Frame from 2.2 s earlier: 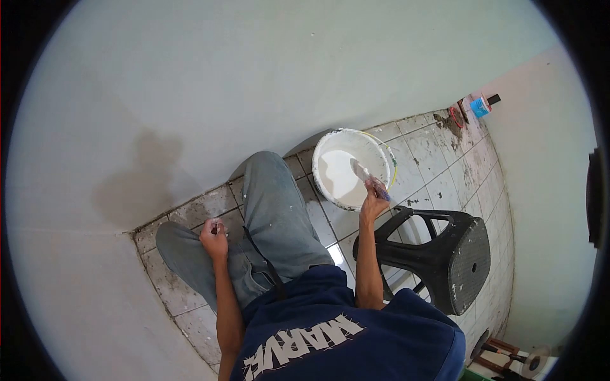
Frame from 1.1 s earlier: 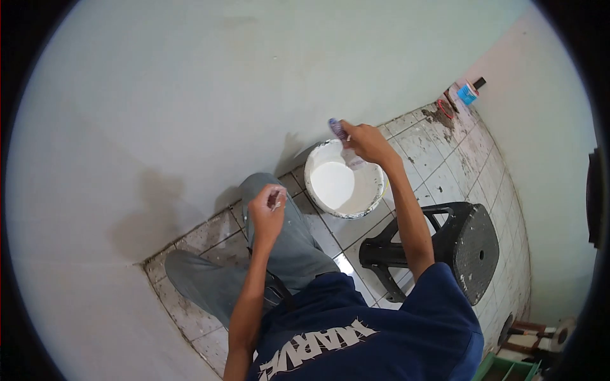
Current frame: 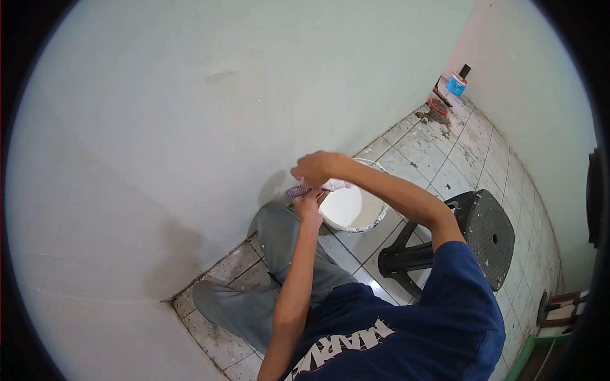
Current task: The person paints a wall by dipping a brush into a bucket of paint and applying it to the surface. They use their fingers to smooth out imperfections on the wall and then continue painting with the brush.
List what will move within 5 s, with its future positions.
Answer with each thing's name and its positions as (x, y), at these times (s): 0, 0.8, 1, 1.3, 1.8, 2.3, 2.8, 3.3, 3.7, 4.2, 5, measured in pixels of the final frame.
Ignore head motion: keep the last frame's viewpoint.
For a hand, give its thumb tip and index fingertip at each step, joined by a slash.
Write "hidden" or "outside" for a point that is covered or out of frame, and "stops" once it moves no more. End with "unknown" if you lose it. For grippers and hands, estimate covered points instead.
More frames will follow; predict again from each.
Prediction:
paintbrush with blue-purple patterned handle: (317, 189) (317, 186) (313, 182) (297, 182) (97, 230) hidden hidden hidden hidden hidden hidden
left hand: (319, 183)/(315, 181) (307, 183)/(313, 187) (300, 182)/(307, 188) (278, 190)/(287, 189) (86, 253)/(95, 231) unknown
right hand: (306, 183)/(303, 178) (276, 44)/(274, 40) (273, 45)/(273, 39) (275, 41)/(275, 36) outside outside outside (230, 93)/(229, 83) (252, 91)/(252, 79) (216, 73)/(215, 60) (215, 70)/(212, 58)

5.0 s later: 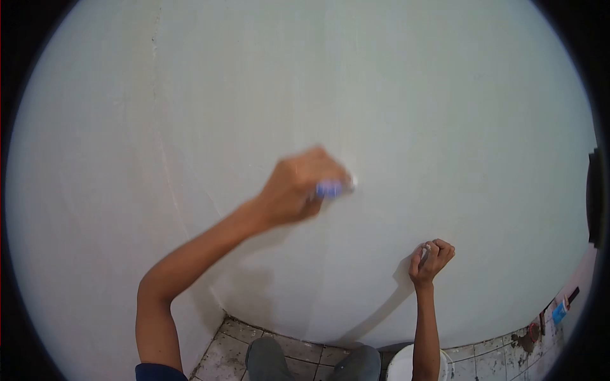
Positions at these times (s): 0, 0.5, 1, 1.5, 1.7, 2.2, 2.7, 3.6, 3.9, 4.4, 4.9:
paintbrush with blue-purple patterned handle: (337, 187) (347, 51) (343, 65) (334, 236) (337, 200) outside (312, 13) outside (329, 198) (303, 4) (325, 200)
left hand: (328, 179)/(342, 181) (340, 66)/(351, 61) (340, 67)/(344, 67) (330, 233)/(343, 227) (328, 199)/(339, 197) outside (309, 24)/(330, 24) outside (325, 205)/(334, 199) outside (323, 194)/(335, 190)

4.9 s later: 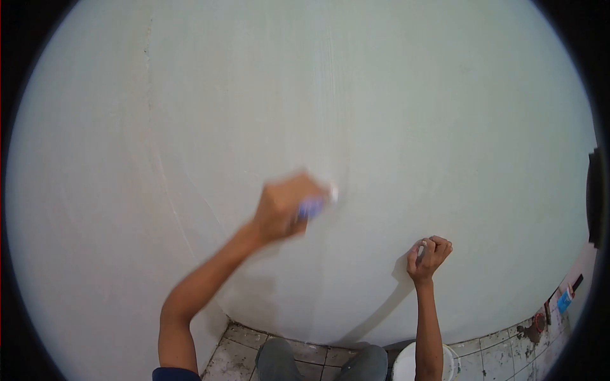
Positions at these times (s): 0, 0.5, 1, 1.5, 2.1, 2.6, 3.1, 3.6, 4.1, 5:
paintbrush with blue-purple patterned handle: (317, 202) (349, 126) (333, 231) (320, 293) (318, 296) (296, 180) (312, 300) (317, 290) (317, 236) (327, 180)
left hand: (316, 197)/(326, 192) (336, 141)/(345, 135) (328, 17)/(329, 18) (319, 289)/(328, 282) (316, 299)/(322, 294) (307, 182)/(317, 171) (311, 297)/(321, 292) (317, 293)/(323, 290) (321, 237)/(332, 231) (330, 185)/(344, 174)

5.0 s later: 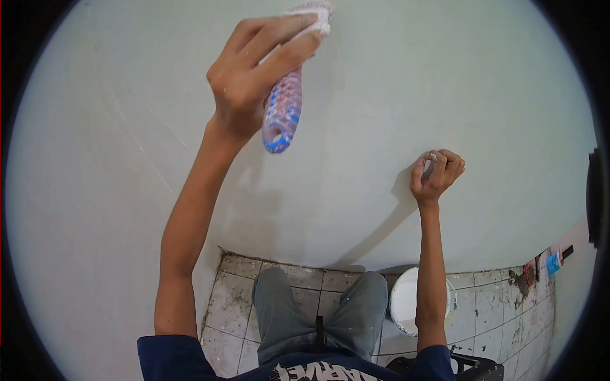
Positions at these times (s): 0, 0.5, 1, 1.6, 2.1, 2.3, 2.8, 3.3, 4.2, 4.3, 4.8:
paintbrush with blue-purple patterned handle: (296, 57) (308, 215) (292, 145) outside (282, 172) (281, 186) outside (272, 35) outside hidden (322, 210)
left hand: (304, 66)/(323, 44) (303, 212)/(316, 206) unknown

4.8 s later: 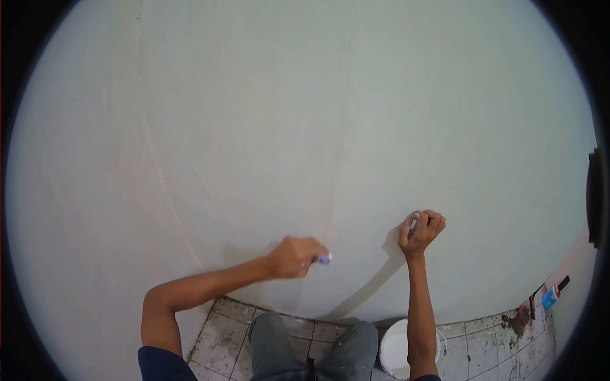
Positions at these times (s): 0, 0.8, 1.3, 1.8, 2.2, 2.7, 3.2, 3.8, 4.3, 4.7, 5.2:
paintbrush with blue-purple patterned handle: (324, 258) (319, 283) (310, 149) (306, 302) (298, 225) (303, 316) (304, 287) (310, 281) (313, 327) (357, 339) (406, 346)
left hand: (314, 251)/(326, 249) (318, 283)/(323, 280) (326, 128)/(333, 124) (305, 303)/(308, 301) (312, 226)/(311, 226) (304, 318)/(307, 317) (305, 290)/(312, 286) (310, 274)/(321, 272) (312, 325)/(318, 322) unknown
right hand: (409, 222)/(414, 216) (409, 221)/(413, 215) (409, 219)/(413, 214) (409, 219)/(413, 214) (408, 218)/(413, 214) (409, 221)/(417, 215) (420, 254)/(423, 246) (430, 270)/(432, 266) (420, 264)/(423, 261) unknown

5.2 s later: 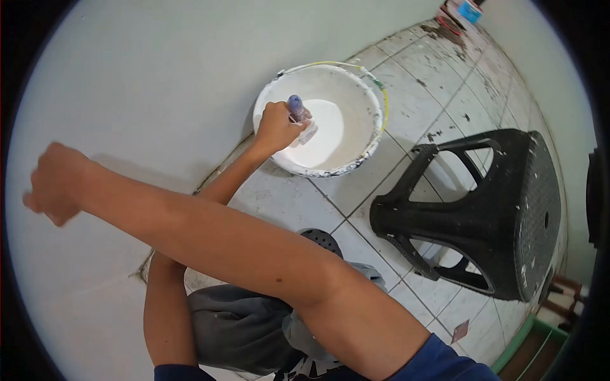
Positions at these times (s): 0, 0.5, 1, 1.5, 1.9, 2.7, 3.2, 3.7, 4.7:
paintbrush with blue-purple patterned handle: (302, 119) (311, 132) (239, 127) (236, 132) (241, 130) (248, 133) (248, 135) (242, 140) (166, 234)
left hand: (307, 124)/(305, 118) (311, 133)/(307, 130) (233, 120)/(237, 121) (232, 127)/(234, 127) (238, 124)/(239, 125) (246, 124)/(247, 126) (240, 123)/(243, 131) (238, 128)/(240, 136) (163, 237)/(167, 230)
right hand: (56, 205)/(51, 201) (89, 216)/(87, 211) (103, 228)/(95, 224) (134, 207)/(131, 203) (140, 200)/(137, 196) (139, 197)/(136, 194) (138, 200)/(134, 196) (145, 197)/(141, 194) (69, 77)/(66, 67)

